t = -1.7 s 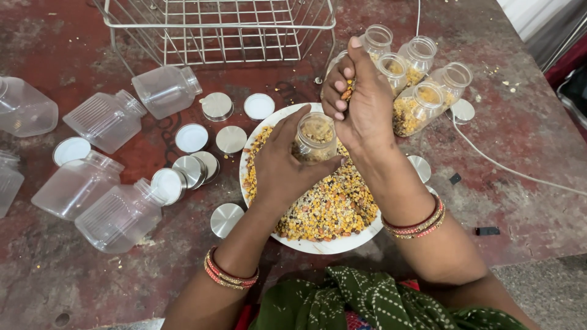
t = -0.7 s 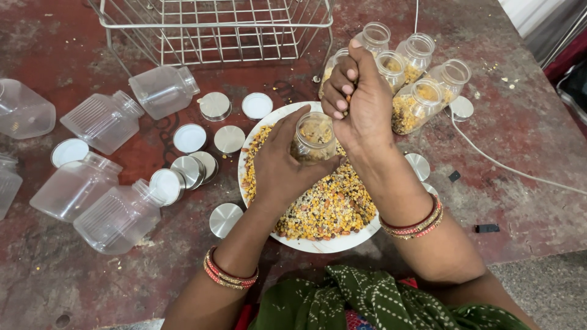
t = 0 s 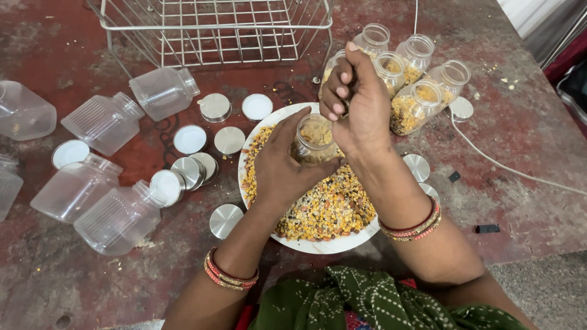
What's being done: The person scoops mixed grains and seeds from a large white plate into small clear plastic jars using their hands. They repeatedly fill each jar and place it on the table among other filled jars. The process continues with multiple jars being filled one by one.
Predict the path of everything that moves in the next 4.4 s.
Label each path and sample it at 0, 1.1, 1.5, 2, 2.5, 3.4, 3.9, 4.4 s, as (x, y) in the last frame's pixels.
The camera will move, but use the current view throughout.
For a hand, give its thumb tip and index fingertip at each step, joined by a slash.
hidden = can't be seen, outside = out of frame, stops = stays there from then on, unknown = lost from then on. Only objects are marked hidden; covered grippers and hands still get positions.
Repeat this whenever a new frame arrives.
clear plastic jar: (315, 141) (299, 127) (363, 120) (417, 117) (420, 111) (425, 116) stops
left hand: (338, 163)/(306, 110) (327, 141)/(287, 98) (388, 140)/(366, 103) (437, 131)/(414, 99) (435, 125)/(410, 91) (373, 164)/(361, 121) (158, 227)/(101, 203) (158, 229)/(106, 209)
right hand: (354, 47)/(352, 81) (340, 132)/(325, 132) (375, 153)/(376, 124) (422, 135)/(421, 108) (425, 142)/(430, 104) (445, 133)/(466, 105) (290, 214)/(285, 174) (236, 236)/(224, 205)

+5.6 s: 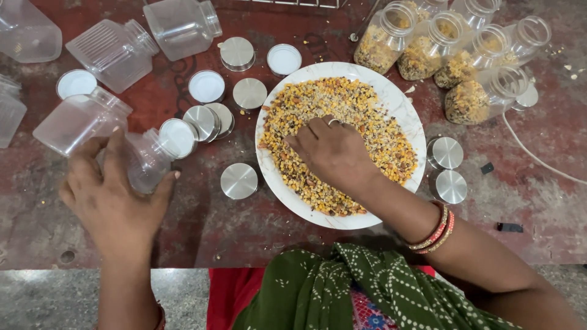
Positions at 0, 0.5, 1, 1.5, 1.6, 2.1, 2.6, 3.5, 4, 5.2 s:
clear plastic jar: (139, 161) (205, 163) (338, 144) (364, 136) (364, 135) (365, 136) (365, 136) (365, 135) (365, 135) (365, 129)
left hand: (172, 181)/(118, 134) (238, 186)/(182, 141) (354, 176)/(325, 108) (380, 171)/(358, 101) (379, 170)/(357, 100) (381, 170)/(357, 101) (381, 170)/(357, 101) (381, 170)/(358, 101) (381, 170)/(358, 101) (383, 158)/(353, 93)
right hand: (290, 139)/(309, 143) (360, 83)/(361, 115) (399, 63)/(398, 94) (470, 29)/(446, 82) (471, 29)/(445, 84) (466, 31)/(441, 88) (466, 36)/(440, 91) (464, 39)/(436, 93) (460, 40)/(437, 94) (431, 30)/(413, 79)

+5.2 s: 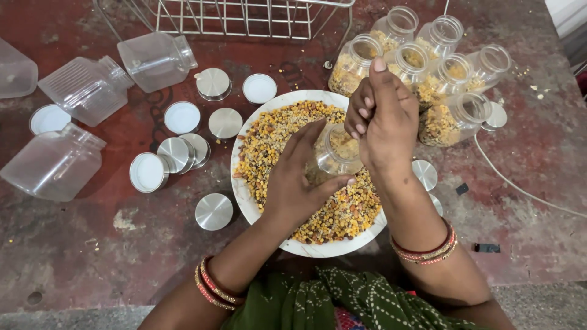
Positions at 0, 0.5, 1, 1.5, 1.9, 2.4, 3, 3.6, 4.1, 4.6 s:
clear plastic jar: (334, 154) (334, 155) (331, 154) (368, 140) (365, 144) (350, 147) (360, 146) (357, 147) (348, 136) (314, 138)
left hand: (354, 182)/(321, 120) (355, 183)/(323, 120) (281, 150)/(240, 120) (298, 150)/(258, 114) (302, 134)/(287, 124) (323, 108)/(315, 119) (388, 61)/(387, 95) (381, 75)/(372, 115) (376, 153)/(370, 91) (328, 173)/(294, 96)
right hand: (386, 63)/(375, 107) (374, 80)/(357, 109) (340, 149)/(344, 113) (357, 156)/(400, 96) (351, 161)/(390, 103) (336, 170)/(367, 108) (335, 166)/(367, 107) (340, 168)/(363, 114) (339, 159)/(365, 100) (329, 175)/(361, 89)

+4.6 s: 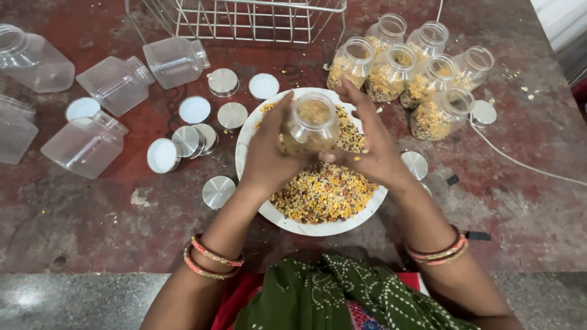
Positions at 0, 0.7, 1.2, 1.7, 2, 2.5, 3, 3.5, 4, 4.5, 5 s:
clear plastic jar: (308, 126) (286, 117) (294, 124) (314, 132) (315, 132) (311, 130) (286, 120) (285, 120) (301, 131) (311, 134) (310, 134)
left hand: (322, 157)/(291, 89) (301, 146)/(261, 87) (307, 151)/(269, 94) (326, 159)/(294, 97) (324, 162)/(295, 99) (325, 159)/(287, 97) (303, 144)/(257, 89) (302, 146)/(255, 89) (316, 157)/(277, 98) (323, 162)/(286, 99) (324, 162)/(285, 100)
right hand: (322, 158)/(347, 81) (318, 142)/(323, 129) (354, 90)/(351, 114) (383, 38)/(369, 73) (374, 44)/(363, 76) (391, 54)/(386, 88) (326, 130)/(322, 112) (320, 127)/(321, 132) (374, 54)/(371, 83) (372, 38)/(364, 72) (367, 41)/(360, 77)

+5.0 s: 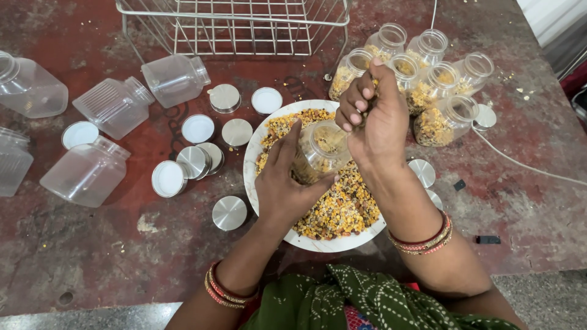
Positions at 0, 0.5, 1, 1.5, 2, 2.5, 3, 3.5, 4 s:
clear plastic jar: (321, 152) (321, 153) (277, 131) (279, 132) (299, 143) (312, 150) (311, 150) (301, 143) (288, 137)
left hand: (335, 179)/(294, 119) (336, 180)/(295, 120) (294, 155)/(239, 109) (297, 156)/(241, 110) (313, 164)/(266, 112) (325, 176)/(286, 117) (327, 177)/(284, 117) (316, 171)/(274, 115) (304, 163)/(258, 111)
right hand: (379, 63)/(372, 96) (382, 68)/(377, 100) (327, 119)/(320, 119) (305, 147)/(305, 134) (350, 90)/(356, 110) (367, 48)/(360, 81) (364, 51)/(356, 87) (367, 90)/(361, 106) (313, 160)/(317, 150)

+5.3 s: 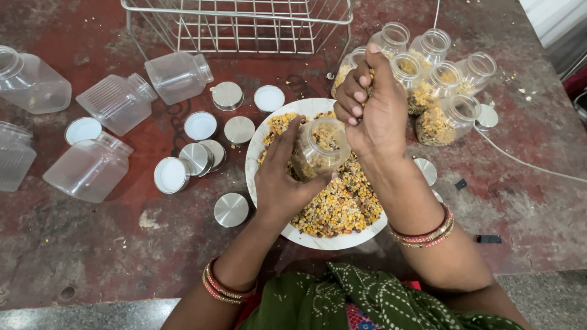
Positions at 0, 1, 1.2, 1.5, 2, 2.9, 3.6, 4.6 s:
clear plastic jar: (320, 148) (351, 115) (412, 105) (426, 105) (422, 119) stops
clear plastic jar: (88, 169) (88, 169) (88, 169) (88, 169) (88, 169) (89, 166) (324, 162) (326, 158)
left hand: (332, 177)/(297, 116) (350, 144)/(327, 91) (406, 131)/(383, 75) (419, 125)/(406, 77) (340, 119)/(324, 78) (116, 176)/(59, 147) (338, 187)/(309, 140) (344, 181)/(313, 135)
right hand: (375, 47)/(369, 83) (338, 169)/(338, 154) (334, 173)/(340, 159) (342, 175)/(341, 140) (328, 182)/(328, 147) (311, 153)/(321, 153) (392, 67)/(378, 103) (381, 90)/(374, 118)

